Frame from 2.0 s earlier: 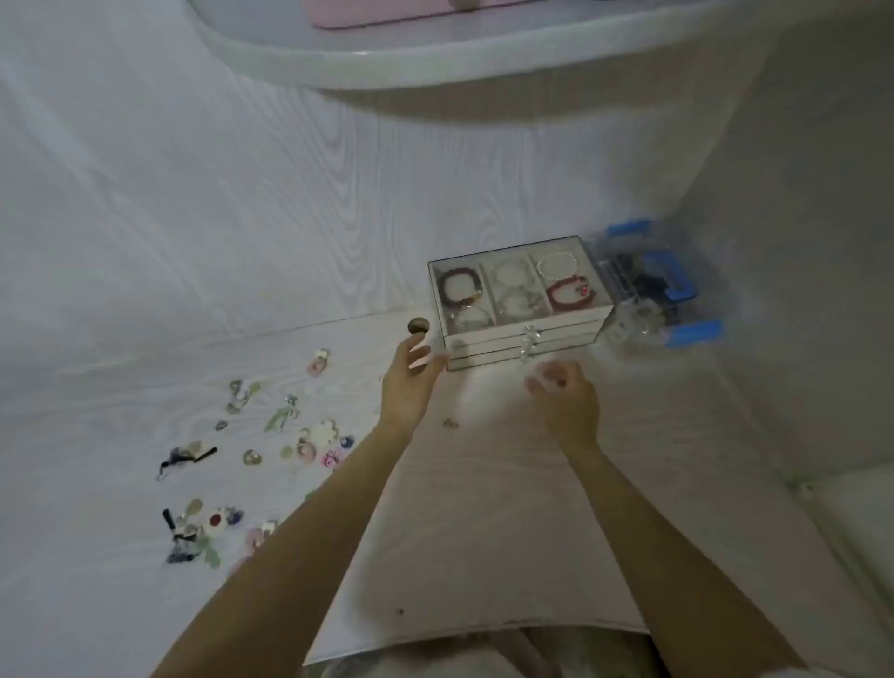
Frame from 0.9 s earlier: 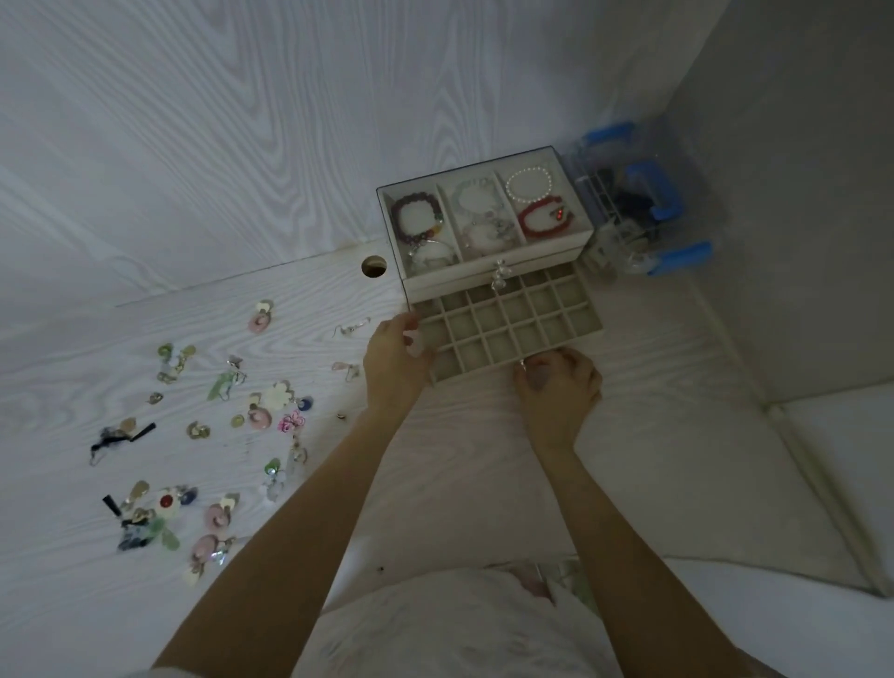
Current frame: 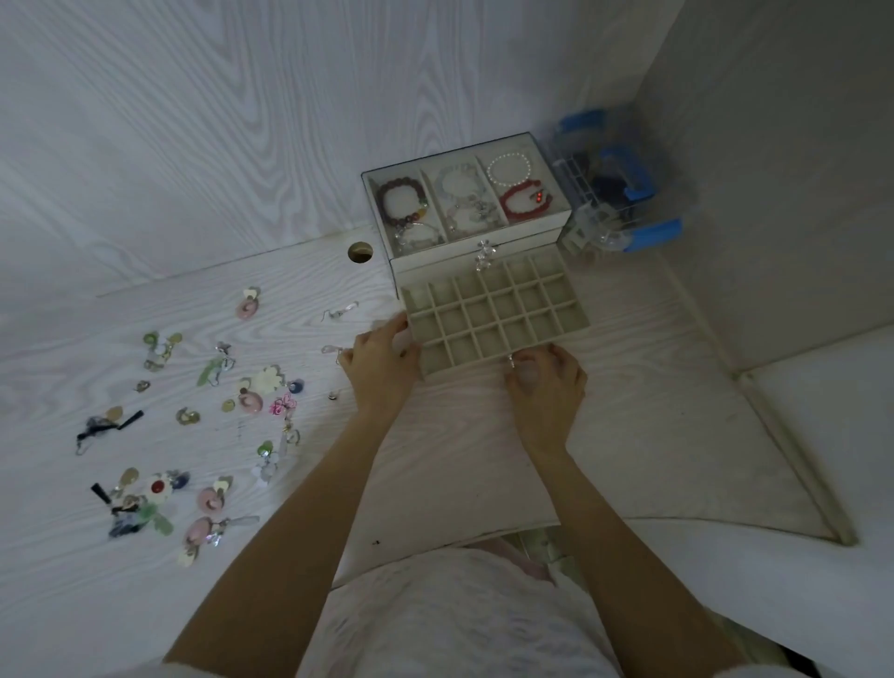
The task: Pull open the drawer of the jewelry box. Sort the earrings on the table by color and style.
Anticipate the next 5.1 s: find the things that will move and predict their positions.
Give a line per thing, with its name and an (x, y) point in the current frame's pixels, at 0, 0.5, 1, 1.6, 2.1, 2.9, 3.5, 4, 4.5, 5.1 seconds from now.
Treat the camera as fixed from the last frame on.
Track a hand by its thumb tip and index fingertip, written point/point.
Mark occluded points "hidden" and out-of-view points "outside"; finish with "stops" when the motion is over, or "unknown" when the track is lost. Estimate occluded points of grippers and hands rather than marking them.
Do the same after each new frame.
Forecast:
green and white bead earring: (265, 459) (265, 459) (265, 459) (266, 464) (264, 465) (294, 425) (437, 416) (458, 403) (433, 406) (434, 406)
green and white bead earring: (151, 345) (151, 345) (151, 345) (151, 345) (151, 345) (143, 351) (282, 393) (398, 404) (418, 408) hidden
left hand: (411, 342)/(409, 316) (269, 500)/(253, 468) (266, 477)/(252, 454) (257, 489)/(254, 468) (162, 454)/(153, 431) (150, 352)/(152, 346) (266, 388)/(271, 388) (382, 428)/(378, 386) (390, 438)/(399, 391) (293, 443)/(268, 430)
right hand: (506, 367)/(516, 357) (413, 445)/(397, 435) (303, 437)/(284, 431) (286, 463)/(273, 450) (278, 462)/(274, 458) (292, 422)/(292, 422) (439, 421)/(434, 414) (463, 426)/(468, 382) (444, 431)/(429, 385) (339, 382)/(324, 361)

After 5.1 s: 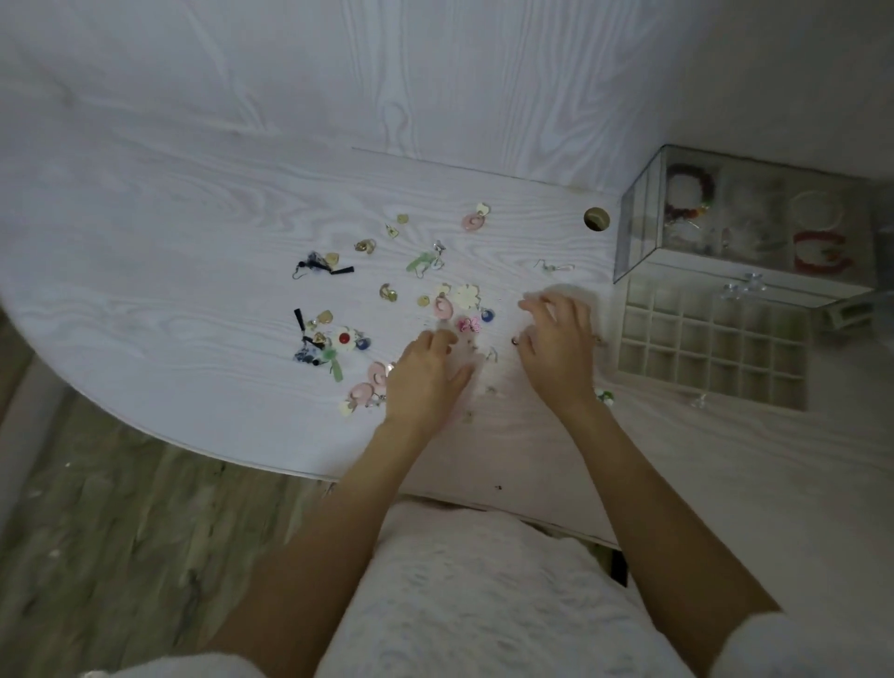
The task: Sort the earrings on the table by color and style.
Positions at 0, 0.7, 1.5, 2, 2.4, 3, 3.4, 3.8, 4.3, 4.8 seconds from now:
pink ring earring with cream top: (475, 218) (475, 218) (565, 342) (630, 446) (635, 448) (671, 418) (664, 417) stops
pink ring earring with cream top: (443, 306) (441, 300) (473, 322) (571, 432) (592, 443) (652, 415) stops
left hand: (471, 364)/(452, 341) (434, 319)/(431, 296) (487, 320)/(482, 314) (576, 454)/(586, 423) (603, 454)/(606, 428) (648, 430)/(650, 400) (471, 408)/(474, 394) (446, 419)/(438, 387) (443, 416)/(441, 403) (447, 419)/(439, 409)
right hand: (532, 333)/(526, 306) (501, 261)/(489, 246) (562, 346)/(559, 327) (632, 470)/(646, 438) (634, 457)/(633, 433) (663, 444)/(678, 404) (565, 400)/(548, 381) (502, 335)/(489, 314) (483, 333)/(473, 325) (475, 330)/(468, 304)

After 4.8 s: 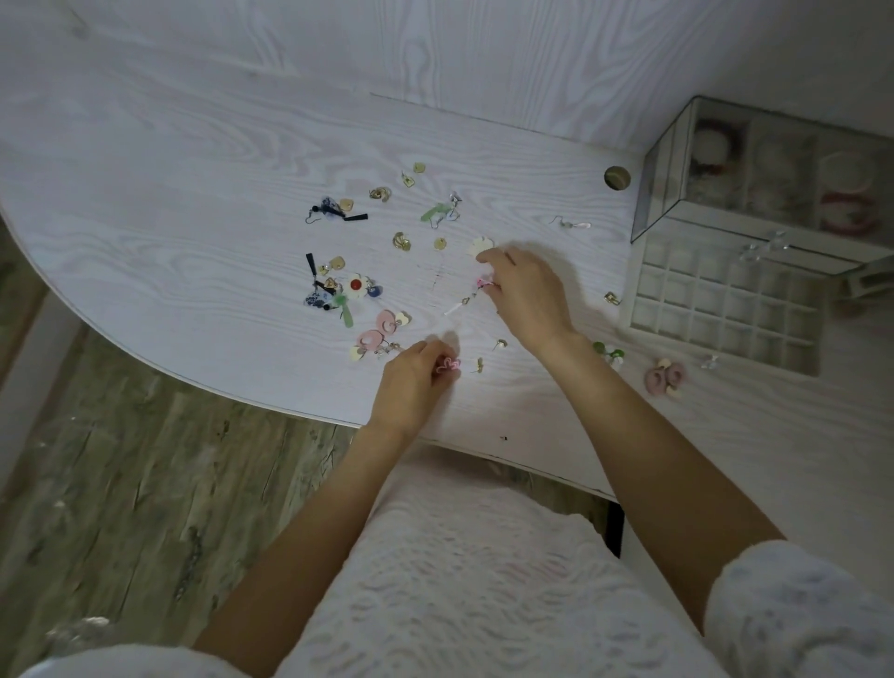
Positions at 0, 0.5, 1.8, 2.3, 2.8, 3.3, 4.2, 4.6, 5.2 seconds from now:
bright pink flower earring: (448, 365) (461, 308) (591, 414) (586, 398) hidden hidden hidden hidden (579, 394)
bright pink flower earring: (485, 282) (487, 296) (615, 414) (595, 404) hidden hidden hidden hidden hidden
silver bar dangle earring: (391, 347) (391, 347) (391, 347) (391, 347) (400, 352) (409, 358) (424, 338) (588, 393) (649, 420)
silver bar dangle earring: (460, 303) (460, 303) (460, 303) (460, 303) (460, 303) (454, 302) (545, 363) (676, 432) (670, 430)
left hand: (456, 369)/(448, 359) (454, 318)/(460, 296) (583, 425)/(591, 385) (579, 399)/(588, 376) (478, 368)/(483, 351) (390, 366)/(401, 348) (428, 336)/(429, 327) (610, 399)/(619, 394) (617, 428)/(636, 418)
right hand: (488, 281)/(483, 254) (498, 290)/(487, 285) (632, 431)/(639, 398) (599, 414)/(601, 389) (542, 367)/(531, 349) (468, 296)/(459, 287) (555, 352)/(544, 345) (682, 428)/(682, 421) (674, 434)/(687, 403)

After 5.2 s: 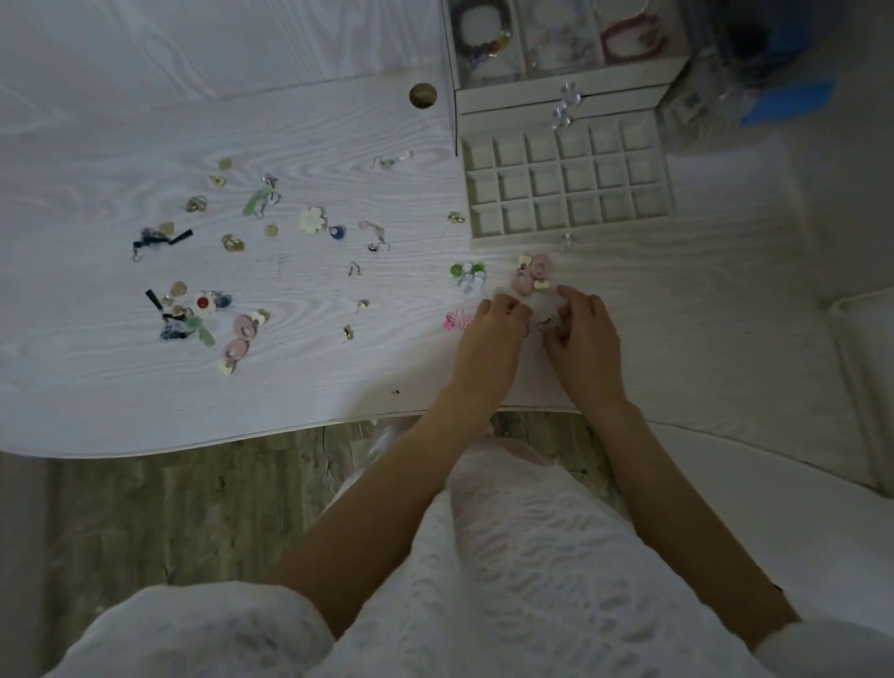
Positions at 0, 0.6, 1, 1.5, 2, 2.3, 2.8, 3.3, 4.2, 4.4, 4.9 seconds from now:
clear crystal hook earring: (394, 159) (394, 159) (394, 159) (387, 167) (427, 226) (542, 284) (610, 281) (604, 282) (586, 269) stops
clear crystal hook earring: (373, 232) (373, 232) (373, 232) (373, 230) (366, 226) (471, 270) (581, 274) (591, 281) (576, 272) stops
small gold earring: (455, 217) (455, 217) (455, 217) (455, 217) (455, 217) (455, 217) (455, 217) (455, 217) (447, 212) (445, 211) (371, 250)
small black and gold stud earring: (348, 333) (348, 333) (348, 333) (348, 333) (348, 333) (348, 333) (348, 333) (348, 333) hidden hidden (321, 309)
left hand: (501, 341)/(517, 324) (495, 325)/(499, 301) (335, 276)/(340, 255) (358, 226)/(369, 228) (351, 224)/(355, 219) (463, 265)/(474, 262) (566, 291)/(573, 268) (560, 320)/(573, 273) (341, 317)/(329, 299) (343, 308)/(323, 286) (321, 311)/(318, 302)
right hand: (554, 325)/(557, 290) (546, 318)/(545, 290) (423, 210)/(407, 204) (402, 166)/(384, 164) (426, 223)/(421, 223) (547, 286)/(545, 279) (607, 302)/(615, 263) (600, 301)/(613, 260) (462, 232)/(442, 221) (472, 218)/(460, 210) (373, 243)/(370, 240)

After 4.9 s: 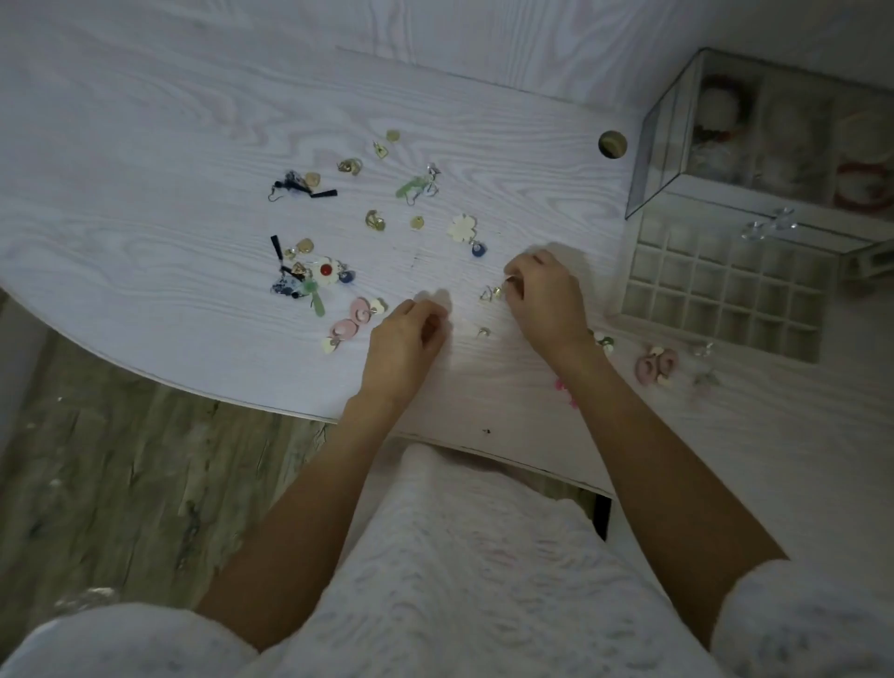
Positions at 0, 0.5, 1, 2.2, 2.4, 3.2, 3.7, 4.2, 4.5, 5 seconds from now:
white flower earring with red center and blue bead: (330, 271) (329, 271) (366, 287) (698, 428) (693, 426) stops
white flower earring with red center and blue bead: (464, 231) (450, 242) (491, 303) (739, 427) (736, 426) (709, 429) stops
pink oval earring with cream flower: (342, 331) (342, 331) (342, 331) (342, 331) (342, 331) (342, 331) (342, 326) (341, 331) (352, 337) (535, 424)
pink oval earring with cream flower: (363, 309) (363, 309) (363, 309) (363, 309) (363, 309) (363, 309) (363, 309) (355, 311) (372, 311) (594, 435)
left hand: (444, 326)/(441, 314) (316, 282)/(321, 260) (368, 294)/(367, 282) (695, 434)/(723, 399) (690, 427)/(707, 395) (678, 436)/(697, 417) (349, 353)/(335, 319) (347, 339)/(345, 323) (347, 343)/(346, 341) (554, 434)/(546, 422)
right hand: (516, 277)/(512, 270) (463, 254)/(441, 235) (502, 299)/(484, 288) (747, 463)/(770, 422) (738, 452)/(756, 413) (705, 451)/(706, 425) (484, 336)/(473, 307) (363, 308)/(344, 297) (376, 313)/(365, 311) (588, 434)/(593, 429)

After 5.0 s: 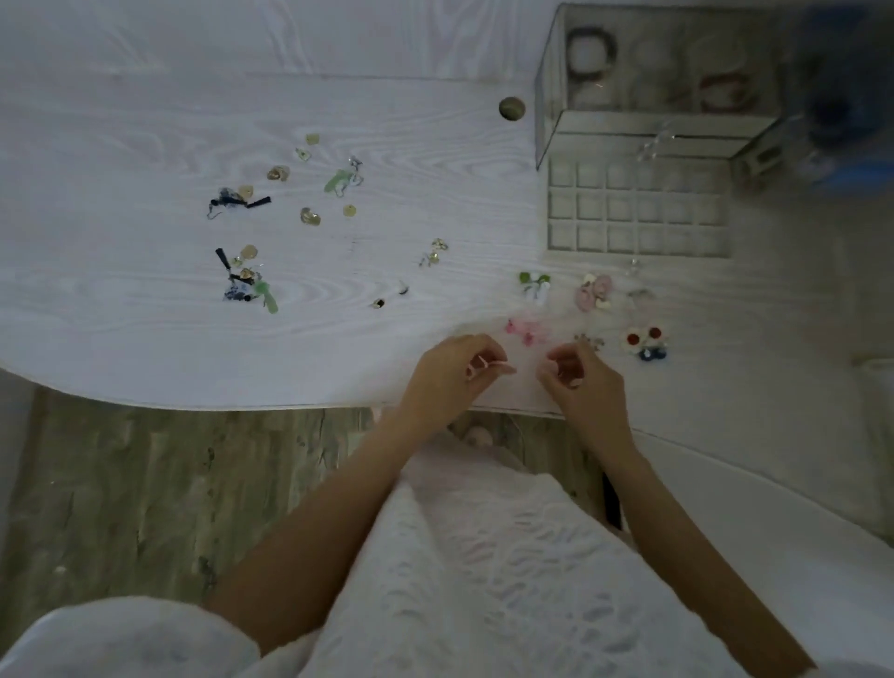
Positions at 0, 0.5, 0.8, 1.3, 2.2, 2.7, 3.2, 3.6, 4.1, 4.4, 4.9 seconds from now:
pink oval earring with cream flower: (492, 365) (482, 361) (514, 366) (515, 366) (515, 366) (515, 366) (515, 366) (515, 366) (515, 366) (515, 366) hidden
light green leaf dangle earring: (267, 296) (267, 296) (267, 296) (267, 296) (266, 288) (262, 294) (347, 293) (560, 363) (587, 380) (586, 378) hidden
light green leaf dangle earring: (339, 180) (339, 180) (339, 180) (339, 180) (336, 181) (322, 172) (546, 328) (604, 374) (617, 380) (607, 384) (606, 376)
left hand: (510, 368)/(501, 361) (479, 381)/(488, 343) (504, 386)/(513, 353) (492, 369)/(494, 338) (261, 303)/(266, 285) (255, 303)/(264, 285) (341, 292)/(350, 281) (561, 369)/(574, 363) (576, 401)/(588, 355) (579, 391)/(586, 358) (573, 373)/(578, 355)
right hand: (543, 365)/(547, 359) (559, 383)/(561, 352) (539, 388)/(538, 354) (545, 372)/(546, 358) (343, 181)/(330, 158) (322, 176)/(327, 178) (545, 329)/(551, 328) (607, 379)/(614, 378) (628, 406)/(633, 360) (609, 400)/(615, 360) (606, 383)/(602, 353)

